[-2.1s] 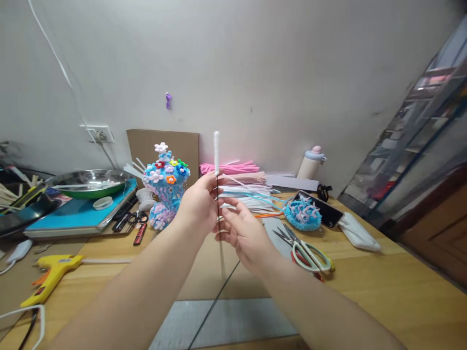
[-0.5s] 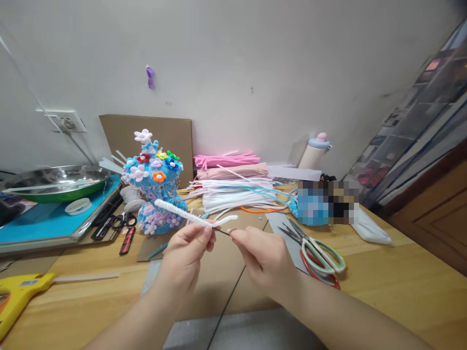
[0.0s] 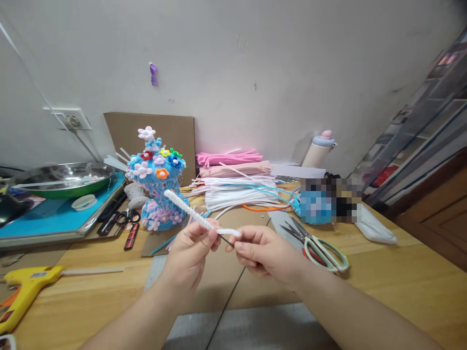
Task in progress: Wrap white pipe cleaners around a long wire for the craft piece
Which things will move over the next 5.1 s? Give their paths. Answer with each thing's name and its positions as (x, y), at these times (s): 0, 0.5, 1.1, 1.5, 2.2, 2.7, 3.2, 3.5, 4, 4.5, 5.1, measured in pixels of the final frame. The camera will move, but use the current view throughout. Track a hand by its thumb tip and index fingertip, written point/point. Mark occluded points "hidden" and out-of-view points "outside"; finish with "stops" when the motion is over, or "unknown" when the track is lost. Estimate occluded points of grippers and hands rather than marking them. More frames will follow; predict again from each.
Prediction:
right hand: (231, 244)/(229, 247) (243, 240)/(234, 242) (233, 245)/(230, 248) (237, 243)/(232, 242) (233, 251)/(229, 253) (243, 241)/(231, 234) (239, 245)/(230, 244) (237, 245)/(229, 252) (231, 245)/(228, 242) (233, 248)/(231, 256) (239, 247)/(231, 245)

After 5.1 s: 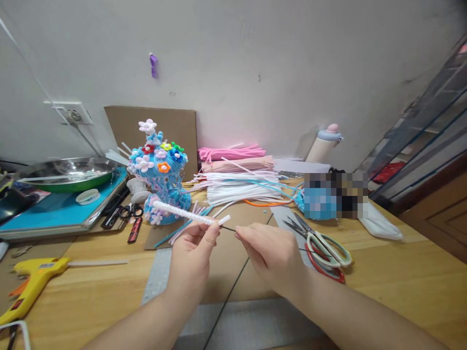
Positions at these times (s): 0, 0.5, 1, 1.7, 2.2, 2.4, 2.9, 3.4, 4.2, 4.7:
long wire wrapped in white pipe cleaner: (210, 222) (216, 224) (212, 221) (217, 223) (217, 223) (224, 229) (228, 225) (223, 227) (287, 206) (279, 209)
left hand: (220, 222)/(220, 226) (224, 228)/(226, 229) (218, 222)/(218, 226) (222, 227)/(225, 227) (225, 227)/(230, 233) (231, 232)/(235, 239) (226, 224)/(229, 222) (212, 213)/(214, 214) (224, 219)/(222, 213) (220, 207)/(221, 209)
right hand: (241, 241)/(233, 239) (236, 241)/(235, 247) (238, 239)/(231, 234) (236, 241)/(236, 244) (234, 241)/(234, 244) (234, 236)/(235, 250) (237, 233)/(236, 244) (233, 237)/(235, 246) (295, 212)/(289, 216) (290, 215)/(284, 220)

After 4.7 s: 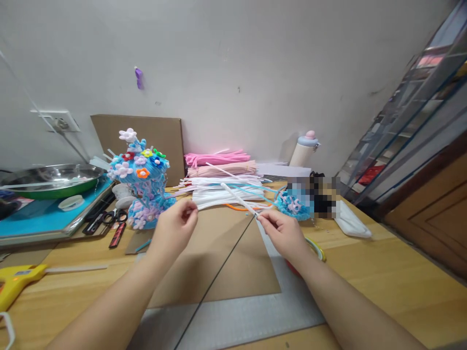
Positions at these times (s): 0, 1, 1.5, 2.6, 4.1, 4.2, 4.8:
long wire wrapped in white pipe cleaner: (252, 212) (189, 205) (188, 212) (178, 221) (174, 247) (184, 226) (186, 220)
white pipe cleaner: (196, 208) (138, 288) (187, 275) (93, 243) (113, 223) (104, 265) (133, 305)
left hand: (196, 211)/(197, 213) (190, 219)/(186, 219) (195, 224)/(189, 225) (174, 233)/(178, 241) (129, 240)/(138, 242) (125, 263)/(133, 260) (166, 315)/(180, 310)
right hand: (260, 217)/(257, 222) (194, 212)/(196, 224) (192, 221)/(188, 231) (184, 228)/(190, 242) (189, 254)/(191, 268) (198, 236)/(198, 250) (194, 227)/(196, 238)

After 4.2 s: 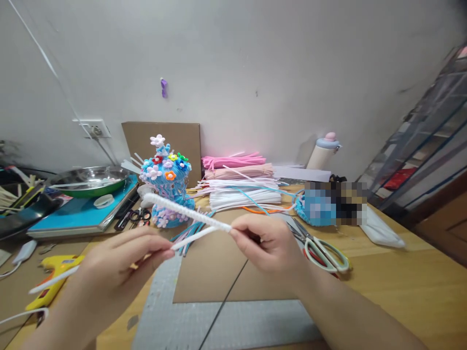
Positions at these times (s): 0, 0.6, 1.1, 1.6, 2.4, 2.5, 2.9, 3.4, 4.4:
long wire wrapped in white pipe cleaner: (217, 225) (218, 219) (196, 284) (218, 220) (207, 256) (214, 230) (209, 236) (212, 245) (203, 306)
white pipe cleaner: (150, 256) (180, 293) (195, 238) (201, 266) (196, 241) (216, 259) (229, 285) (202, 251) (179, 230)
left hand: (166, 255)/(172, 254) (210, 304)/(219, 302) (195, 236)/(202, 245) (206, 265)/(210, 273) (212, 246)/(211, 258) (215, 258)/(218, 267) (218, 295)/(227, 290) (209, 241)/(211, 244) (183, 226)/(184, 235)
right hand: (233, 234)/(232, 248) (226, 226)/(227, 236) (222, 278)/(226, 290) (231, 232)/(228, 241) (227, 257)/(224, 269) (230, 237)/(227, 249) (226, 238)/(227, 247) (227, 248)/(226, 259) (220, 281)/(216, 298)

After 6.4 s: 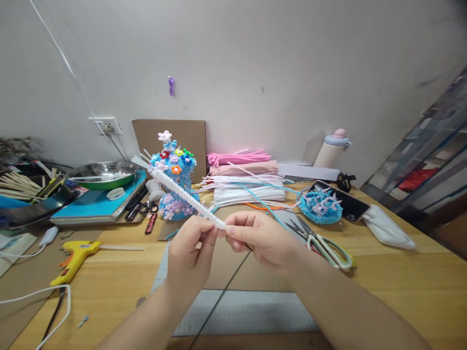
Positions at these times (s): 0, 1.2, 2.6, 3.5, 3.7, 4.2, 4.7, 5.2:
long wire wrapped in white pipe cleaner: (214, 219) (198, 287) (223, 209) (244, 184) (232, 193) (209, 191) (236, 190) (247, 205)
white pipe cleaner: (209, 211) (194, 250) (227, 270) (226, 178) (206, 226) (200, 205) (283, 239) (298, 272)
left hand: (215, 233)/(220, 235) (195, 242)/(196, 250) (229, 218)/(232, 211) (234, 215)/(240, 205) (231, 201)/(234, 197) (217, 193)/(215, 198) (238, 190)/(227, 201) (243, 213)/(238, 220)
right hand: (224, 229)/(225, 237) (217, 270)/(217, 283) (232, 219)/(229, 228) (247, 200)/(249, 212) (236, 203)/(237, 211) (226, 213)/(227, 206) (237, 197)/(230, 206) (244, 209)/(244, 213)

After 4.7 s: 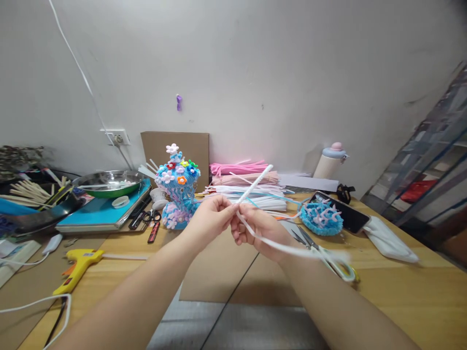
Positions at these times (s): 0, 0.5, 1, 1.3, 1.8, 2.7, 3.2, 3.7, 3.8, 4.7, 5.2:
long wire wrapped in white pipe cleaner: (239, 201) (250, 216) (246, 227) (246, 230) (246, 229) (247, 238) (245, 228) (243, 231) (243, 232) (244, 232) (247, 230)
white pipe cleaner: (285, 249) (300, 281) (259, 279) (269, 276) (232, 216) (215, 217) (220, 230) (205, 276) (202, 277) (220, 224) (213, 223)
left hand: (242, 202)/(232, 211) (246, 224)/(242, 230) (235, 233)/(238, 242) (235, 235)/(236, 245) (232, 241)/(238, 243) (238, 241)/(233, 255) (235, 238)/(238, 239) (232, 233)/(234, 245) (235, 234)/(233, 247) (231, 237)/(235, 242) (234, 235)/(240, 244)
right hand: (240, 208)/(234, 216) (247, 219)/(247, 223) (240, 233)/(240, 231) (239, 234)/(246, 241) (240, 233)/(239, 236) (242, 240)/(241, 243) (242, 229)/(238, 245) (234, 236)/(239, 247) (236, 237)/(239, 247) (239, 235)/(238, 235) (241, 234)/(237, 233)

